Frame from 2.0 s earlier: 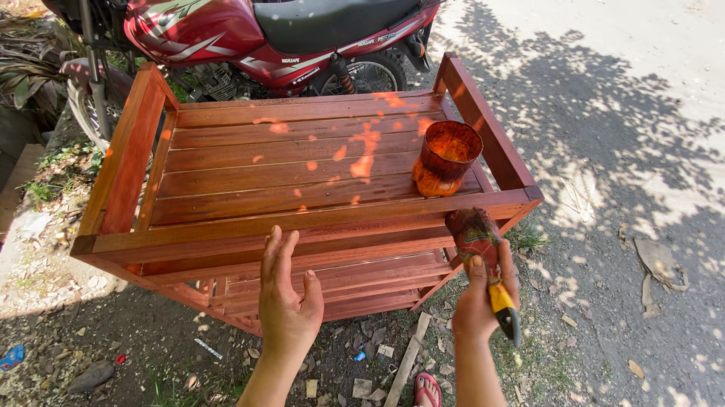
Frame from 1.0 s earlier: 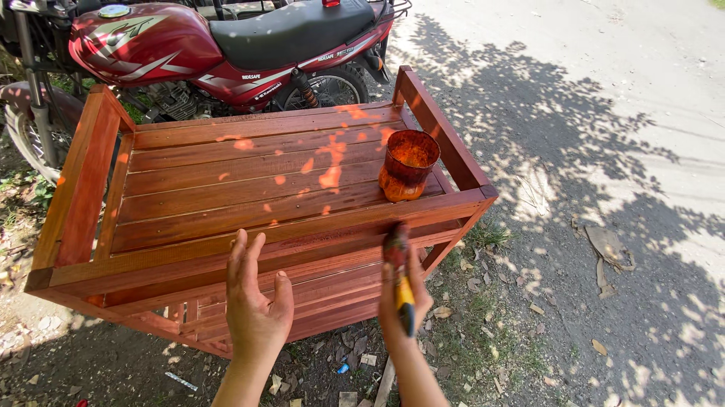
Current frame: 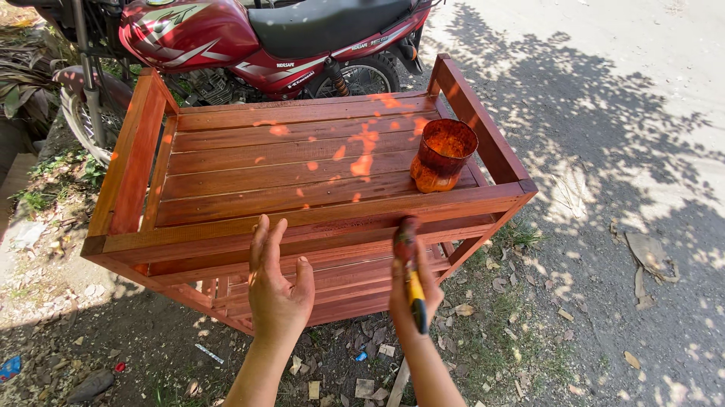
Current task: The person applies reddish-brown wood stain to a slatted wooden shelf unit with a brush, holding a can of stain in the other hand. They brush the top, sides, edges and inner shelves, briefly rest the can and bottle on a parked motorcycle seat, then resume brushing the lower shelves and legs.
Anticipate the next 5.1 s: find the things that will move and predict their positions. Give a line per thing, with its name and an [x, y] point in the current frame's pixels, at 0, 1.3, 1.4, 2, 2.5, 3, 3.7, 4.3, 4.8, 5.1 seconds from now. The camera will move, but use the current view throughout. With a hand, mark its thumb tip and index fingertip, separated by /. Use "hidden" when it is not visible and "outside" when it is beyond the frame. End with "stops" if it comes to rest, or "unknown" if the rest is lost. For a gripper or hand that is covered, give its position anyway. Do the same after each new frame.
paintbrush with yellow and black handle: [410, 271] [533, 252] [486, 258] [291, 287] [396, 264] [537, 182] [424, 139] [387, 135] [351, 136] [363, 159]
orange-stained plastic stain cup: [443, 155] [443, 155] [443, 155] [443, 155] [443, 155] [443, 155] [421, 164] [439, 130] [344, 203] [317, 218]
left hand: [302, 258]/[282, 221] [305, 266]/[287, 229] [298, 263]/[279, 228] [193, 291]/[168, 260] [245, 258]/[223, 227] [421, 188]/[384, 139] [415, 194]/[378, 130] [412, 176]/[356, 106] [351, 211]/[250, 154] [336, 214]/[236, 165]
right hand: [397, 262]/[419, 241] [521, 238]/[548, 226] [471, 244]/[496, 230] [275, 282]/[292, 250] [385, 260]/[398, 235] [514, 181]/[530, 160] [416, 141]/[424, 142] [381, 150]/[373, 135] [336, 146]/[333, 136] [353, 148]/[353, 144]

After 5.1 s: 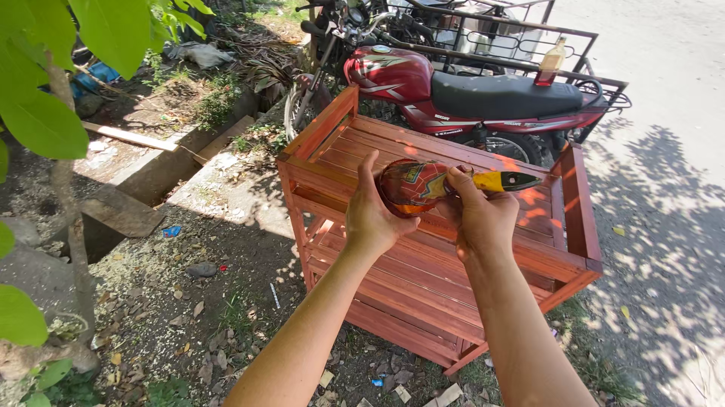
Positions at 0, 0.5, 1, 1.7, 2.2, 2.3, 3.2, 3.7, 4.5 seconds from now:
paintbrush with yellow and black handle: [459, 183] [530, 182] [556, 173] [540, 178] [393, 247] [381, 255] [442, 281] [375, 245] [339, 245]
orange-stained plastic stain cup: [406, 189] [462, 175] [482, 172] [474, 199] [485, 196] stops
left hand: [419, 217]/[374, 150] [475, 197]/[428, 134] [484, 194]/[453, 137] [465, 230]/[436, 163] [322, 251]/[301, 226] [315, 258]/[297, 234] [324, 269]/[310, 242] [325, 269]/[311, 242] [298, 277]/[282, 256]
right hand: [454, 171]/[456, 171] [541, 172]/[539, 172] [574, 168]/[563, 167] [560, 173]/[550, 166] [380, 245]/[386, 226] [369, 251]/[369, 236] [427, 275]/[432, 262] [364, 238]/[365, 227] [330, 245]/[330, 227]

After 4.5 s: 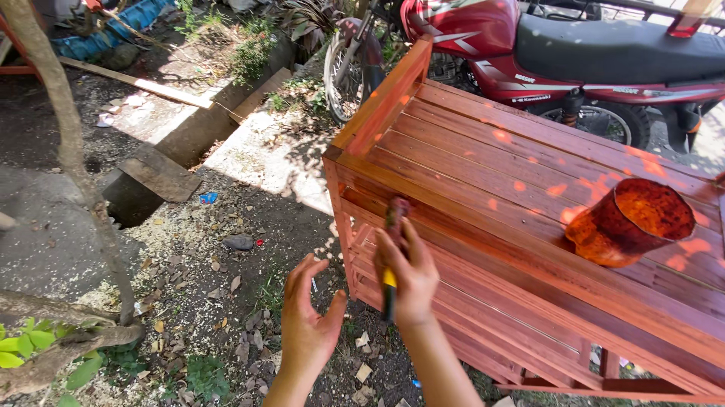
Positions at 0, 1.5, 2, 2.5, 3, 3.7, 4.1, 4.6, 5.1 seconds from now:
paintbrush with yellow and black handle: [392, 256] [366, 231] [366, 228] [396, 245] [392, 249] [349, 231] [339, 213] [344, 205] [349, 242]
left hand: [341, 291]/[322, 264] [321, 295]/[303, 268] [329, 295]/[312, 268] [338, 296]/[321, 269] [340, 293]/[323, 266] [316, 295]/[298, 270] [323, 294]/[305, 268] [314, 294]/[295, 269] [313, 299]/[296, 272]
right hand: [381, 252]/[382, 233] [353, 230]/[347, 211] [357, 226]/[347, 208] [386, 246]/[383, 226] [388, 251]/[379, 233] [347, 230]/[332, 213] [335, 218]/[320, 201] [335, 202]/[331, 184] [352, 246]/[336, 232]

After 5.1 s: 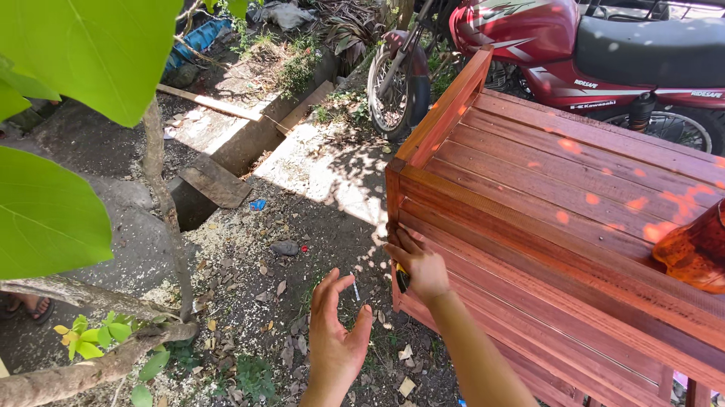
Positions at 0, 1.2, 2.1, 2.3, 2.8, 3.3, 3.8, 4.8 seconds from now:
paintbrush with yellow and black handle: [398, 251] [453, 248] [423, 209] [510, 255] [576, 326] [400, 241] [659, 381] [571, 328]
left hand: [365, 307]/[349, 280] [392, 304]/[377, 275] [398, 283]/[384, 252] [439, 286]/[429, 252] [445, 279]/[431, 252] [405, 291]/[389, 265] [516, 302]/[505, 269] [523, 293]/[526, 305]
right hand: [401, 255]/[384, 241] [441, 247]/[454, 223] [412, 210]/[430, 190] [495, 251]/[521, 229] [559, 325]/[568, 293] [415, 243]/[402, 206] [643, 364]/[694, 348] [557, 323]/[592, 297]

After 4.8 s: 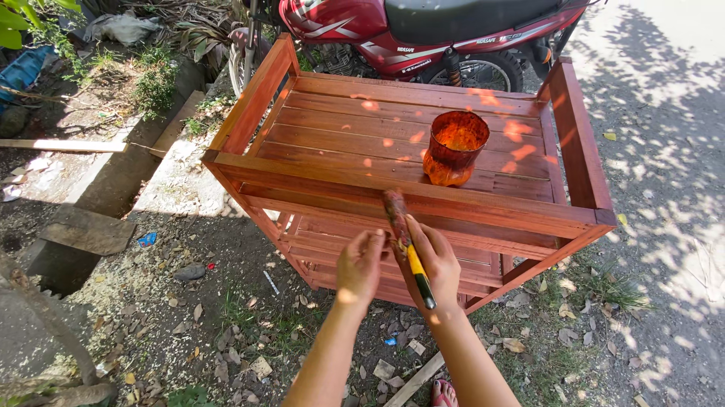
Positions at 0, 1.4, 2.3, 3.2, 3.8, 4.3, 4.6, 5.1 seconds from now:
paintbrush with yellow and black handle: [407, 245] [479, 246] [552, 265] [342, 232] [586, 290] [466, 259] [380, 243] [249, 219]
left hand: [380, 233]/[389, 242] [323, 231]/[333, 226] [343, 225]/[352, 221] [301, 230]/[309, 224] [365, 231]/[371, 228] [334, 227]/[342, 222] [280, 234]/[290, 231] [203, 278]/[210, 268]
right hand: [399, 245]/[412, 217] [468, 222]/[481, 218] [544, 236]/[563, 236] [329, 221]/[347, 202] [583, 265]/[606, 269] [460, 236]/[481, 229] [373, 220]/[393, 208] [250, 209]/[242, 185]

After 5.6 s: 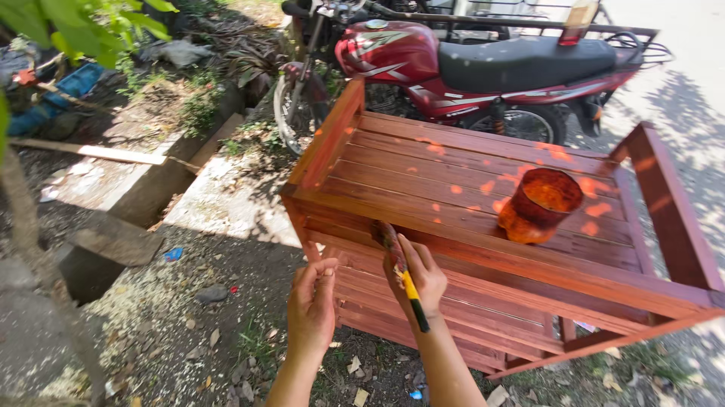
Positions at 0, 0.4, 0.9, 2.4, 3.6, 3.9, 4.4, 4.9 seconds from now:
paintbrush with yellow and black handle: [401, 271] [555, 330] [662, 378] [664, 193] outside [718, 156] [696, 89] [615, 72]
orange-stained plastic stain cup: [538, 206] [538, 206] [538, 206] [511, 204] outside outside outside [666, 49]
left hand: [327, 270]/[335, 265] [425, 272]/[427, 267] [529, 285]/[525, 272] [499, 227]/[457, 164] outside/[693, 139] outside/[693, 129] outside/[668, 73] [648, 89]/[601, 55]
right hand: [390, 248]/[401, 231] [545, 298]/[567, 290] [645, 343]/[673, 334] [656, 181]/[639, 170] [719, 182]/[724, 169] outside [711, 105]/[714, 83] [630, 98]/[632, 65]

